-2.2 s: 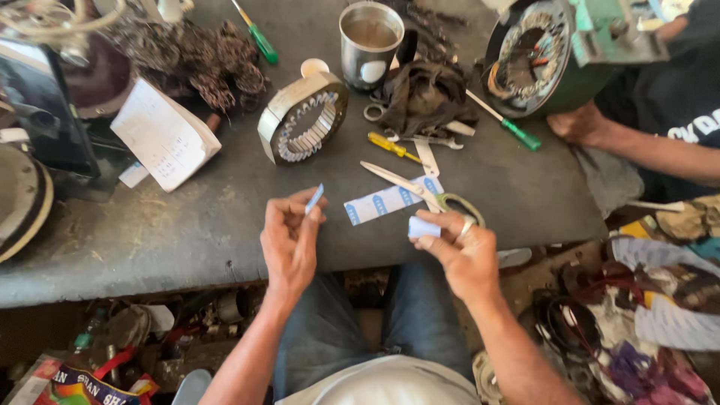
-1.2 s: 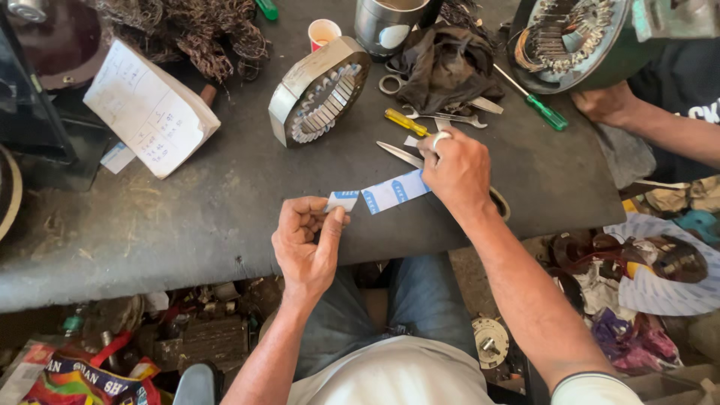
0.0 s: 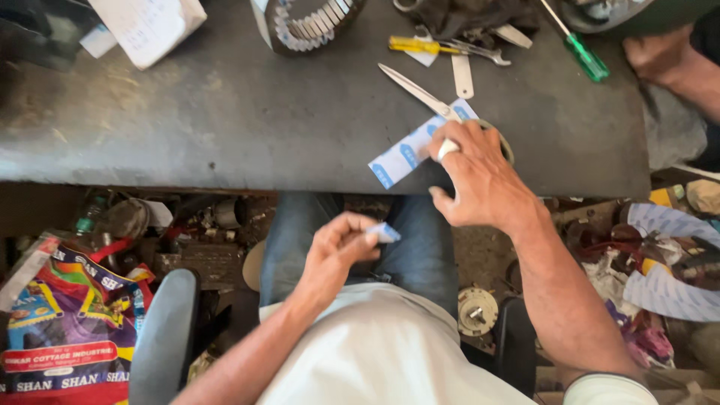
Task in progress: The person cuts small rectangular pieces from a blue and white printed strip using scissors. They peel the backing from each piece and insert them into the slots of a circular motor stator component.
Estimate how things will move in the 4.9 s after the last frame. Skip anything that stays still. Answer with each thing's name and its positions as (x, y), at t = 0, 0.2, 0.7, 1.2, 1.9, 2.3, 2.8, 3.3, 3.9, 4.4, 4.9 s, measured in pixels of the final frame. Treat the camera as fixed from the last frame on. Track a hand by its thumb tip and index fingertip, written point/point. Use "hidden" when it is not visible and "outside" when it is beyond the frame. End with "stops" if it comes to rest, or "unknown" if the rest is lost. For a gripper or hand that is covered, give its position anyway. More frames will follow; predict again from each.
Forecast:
green-handled scissors: (442, 109) (442, 109) (442, 109) (442, 109) (442, 109) (442, 109) (442, 109) (442, 109) (442, 109) (473, 164) (438, 248)
long blue and white printed strip: (419, 146) (407, 162) (417, 161) (421, 160) (386, 164) (400, 193) (400, 192) (402, 191) (403, 177) (406, 166) (433, 132)
small blue and white template piece: (382, 234) (397, 213) (412, 206) (413, 187) (344, 193) (352, 211) (354, 207) (354, 203) (353, 190) (356, 176) (378, 138)
left hand: (370, 234)/(375, 228) (383, 216)/(388, 212) (402, 208)/(403, 202) (408, 190)/(404, 184) (337, 200)/(323, 179) (340, 214)/(335, 194) (340, 218)/(340, 211) (343, 215)/(342, 206) (346, 199)/(342, 191) (350, 186)/(344, 177) (373, 143)/(367, 138)
right hand: (437, 193)/(429, 159) (416, 196)/(400, 149) (451, 183)/(419, 148) (454, 182)/(426, 154) (425, 201)/(421, 193) (365, 212)/(363, 206) (364, 207)/(362, 207) (364, 203)/(361, 204) (502, 176)/(511, 154) (488, 215)/(505, 200) (421, 297)/(425, 287)

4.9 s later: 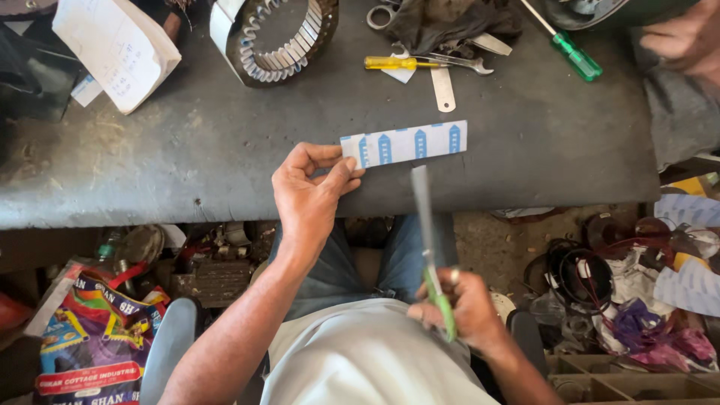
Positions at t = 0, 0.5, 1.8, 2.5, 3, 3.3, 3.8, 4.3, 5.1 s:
green-handled scissors: (430, 259) (378, 224) (371, 207) (446, 173) (440, 152) stops
long blue and white printed strip: (406, 144) (408, 142) (410, 149) (405, 146) (405, 146) (405, 146) (405, 146) (372, 156) (418, 203)
small blue and white template piece: (354, 152) (353, 152) (352, 158) (339, 152) (331, 155) (329, 156) (322, 148) (333, 164) (372, 247)
small blue and white paper piece: hidden hidden hidden hidden (355, 149) (351, 144) (386, 75) (391, 78) (391, 78)
left hand: (349, 158)/(343, 153) (345, 161)/(338, 155) (346, 165)/(341, 160) (339, 162)/(324, 139) (328, 168)/(315, 164) (324, 167)/(313, 165) (319, 161)/(312, 163) (326, 165)/(318, 155) (362, 249)/(363, 239)
right hand: (415, 310)/(421, 299) (375, 265)/(372, 264) (364, 246)/(366, 251) (458, 228)/(483, 204) (349, 169)/(363, 136) (353, 161)/(360, 135) (403, 81)/(398, 78) (397, 175)/(390, 151) (435, 211)/(423, 175)

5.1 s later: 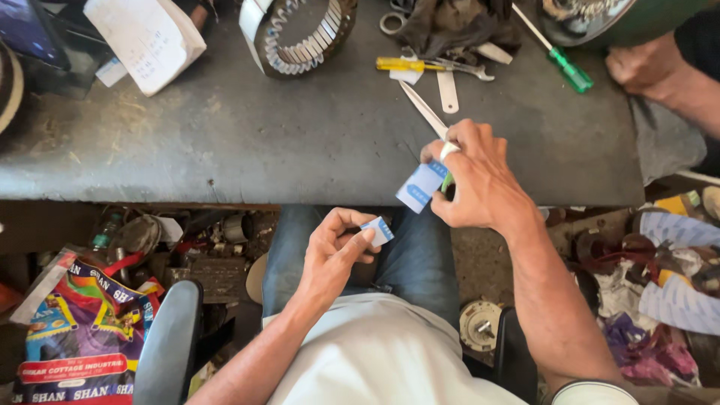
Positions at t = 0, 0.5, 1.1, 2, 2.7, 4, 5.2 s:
green-handled scissors: (441, 129) (441, 129) (441, 129) (441, 129) (441, 129) (386, 223) (384, 209)
long blue and white printed strip: (424, 186) (429, 168) (424, 189) (438, 208) (430, 193) (414, 152) (414, 159)
small blue and white template piece: (378, 232) (412, 217) (384, 250) (394, 213) (385, 197) (373, 155) (376, 158)
left hand: (369, 232)/(369, 224) (403, 211)/(402, 205) (377, 247)/(377, 231) (384, 215)/(376, 208) (376, 204)/(370, 193) (368, 160)/(362, 151) (370, 160)/(365, 154)
right hand: (439, 198)/(428, 163) (469, 211)/(456, 169) (429, 211)/(436, 194) (412, 219)/(415, 207) (412, 219)/(406, 208) (375, 268)/(376, 264) (376, 246)/(375, 248)

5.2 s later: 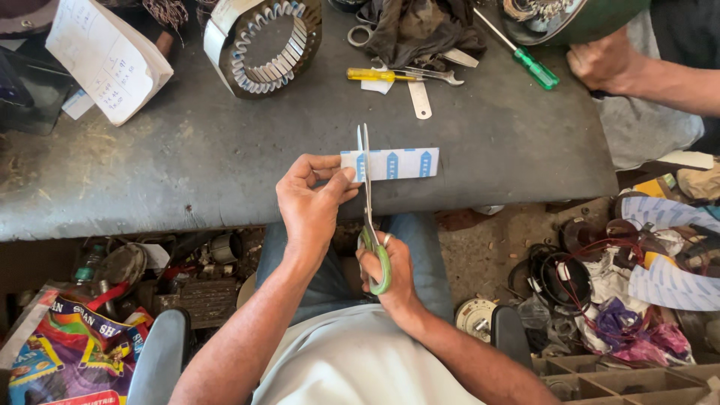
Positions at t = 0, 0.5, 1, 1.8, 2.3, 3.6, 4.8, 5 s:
green-handled scissors: (368, 216) (405, 191) (449, 140) stops
long blue and white printed strip: (393, 164) (394, 163) (394, 163) (394, 163) (397, 164) (392, 215) (422, 217) (422, 214)
small blue and white template piece: (353, 166) (339, 162) (342, 174) (331, 181) (366, 198) (359, 215) (389, 223) (386, 218)
small blue and white paper piece: hidden hidden (370, 163) (377, 83) stops
left hand: (348, 169)/(343, 163) (335, 171)/(320, 148) (337, 187)/(326, 186) (326, 187)/(320, 179) (366, 204)/(362, 184) (359, 217)/(357, 213) (377, 233)/(373, 217) (375, 227)/(374, 213)
right hand: (361, 254)/(361, 256) (399, 236)/(427, 222) (377, 169)/(380, 155) (398, 143)/(396, 120) (416, 181)/(422, 146) (427, 218)/(421, 218) (406, 224)/(407, 213) (403, 220)/(404, 210)

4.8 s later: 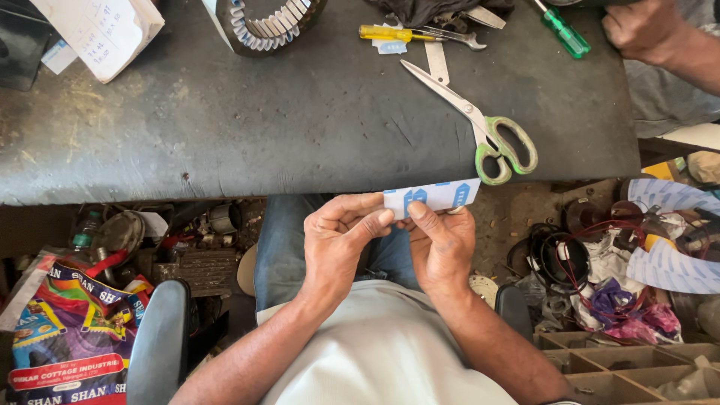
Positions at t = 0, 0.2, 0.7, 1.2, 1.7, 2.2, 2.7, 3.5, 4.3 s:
green-handled scissors: (475, 116) (475, 116) (475, 116) (480, 125) (439, 224) (378, 195) (376, 196) (394, 192) (454, 124)
long blue and white printed strip: (433, 198) (434, 195) (432, 191) (421, 158) (402, 128) (395, 124) (395, 128) (397, 145) (397, 145)
small blue and white template piece: (398, 204) (396, 198) (395, 191) (383, 165) (364, 134) (362, 127) (361, 130) (353, 137) (328, 166)
left hand: (385, 214)/(382, 197) (384, 207)/(382, 193) (389, 199)/(385, 182) (377, 173)/(371, 155) (357, 143)/(354, 128) (356, 136)/(352, 123) (355, 138)/(353, 127) (350, 145)/(336, 115) (323, 175)/(312, 173)
right hand: (417, 205)/(418, 194) (414, 201)/(415, 191) (413, 195)/(417, 185) (500, 170)/(509, 137) (422, 272)/(437, 261) (367, 240)/(369, 237) (364, 237)/(366, 243) (381, 234)/(407, 226) (421, 78)/(419, 69)

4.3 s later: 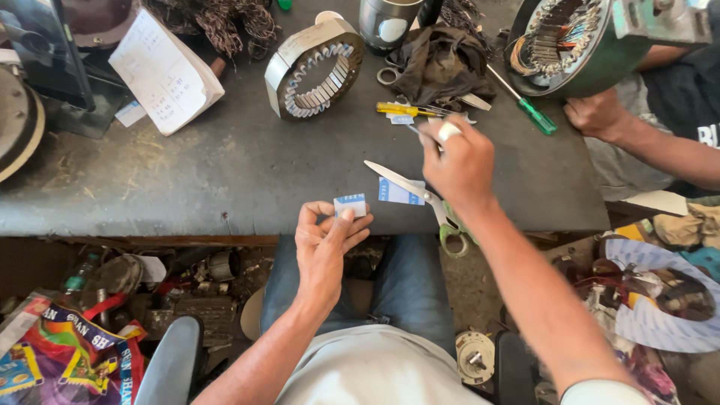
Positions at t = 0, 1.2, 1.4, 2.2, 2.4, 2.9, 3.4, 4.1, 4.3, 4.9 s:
long blue and white printed strip: (402, 191) (401, 195) (406, 194) (389, 261) (389, 261) (391, 256) (393, 250) (412, 226) (414, 225) (432, 233)
small blue and white template piece: (350, 206) (393, 228) (393, 227) (377, 250) (367, 245) (341, 240) (358, 290) (361, 239) (360, 244) (402, 240)
small blue and white paper piece: (417, 130) (404, 115) stops
left hand: (346, 213)/(336, 212) (387, 234)/(380, 224) (388, 232)/(379, 211) (374, 255)/(368, 248) (362, 247)/(357, 245) (337, 243)/(333, 239) (347, 290)/(348, 287) (352, 241)/(353, 234) (350, 242)/(353, 240) (395, 240)/(386, 233)
right hand: (427, 142)/(426, 135) (406, 238)/(413, 182) (406, 235)/(419, 175) (414, 225)/(385, 190) (413, 224)/(386, 203) (361, 265)/(376, 257) (410, 264)/(401, 264) (419, 239)/(418, 233) (423, 240)/(423, 231) (416, 245)/(422, 236)

